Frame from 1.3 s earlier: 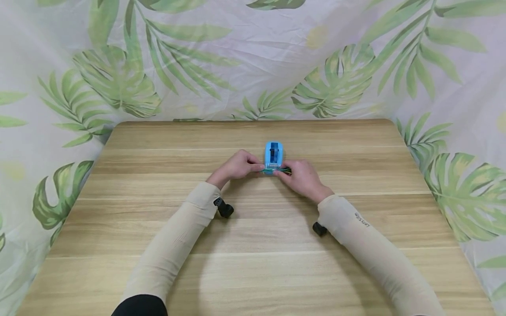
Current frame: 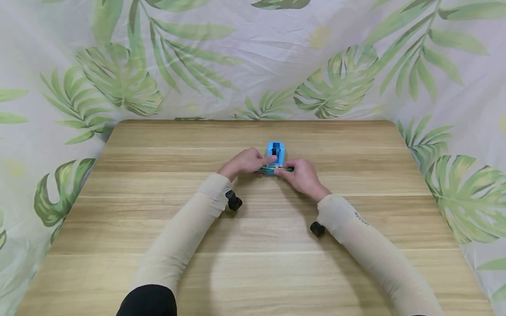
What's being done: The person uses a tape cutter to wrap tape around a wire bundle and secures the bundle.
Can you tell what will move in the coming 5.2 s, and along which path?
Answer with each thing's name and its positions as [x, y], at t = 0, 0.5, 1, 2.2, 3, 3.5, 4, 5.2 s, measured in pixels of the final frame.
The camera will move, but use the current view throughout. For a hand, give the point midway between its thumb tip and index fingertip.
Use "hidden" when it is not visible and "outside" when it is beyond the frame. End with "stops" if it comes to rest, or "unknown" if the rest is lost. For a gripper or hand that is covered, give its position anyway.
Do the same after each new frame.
left hand: [260, 166] [261, 168] [261, 168] [260, 166] [253, 169] [252, 173] [252, 172] [246, 173]

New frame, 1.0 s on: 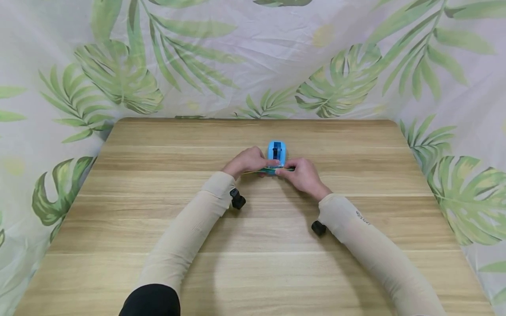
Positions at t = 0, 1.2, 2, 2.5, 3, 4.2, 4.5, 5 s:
left hand: [262, 167] [261, 166] [254, 169] [253, 173] [252, 172] [247, 173] [251, 174] [252, 174]

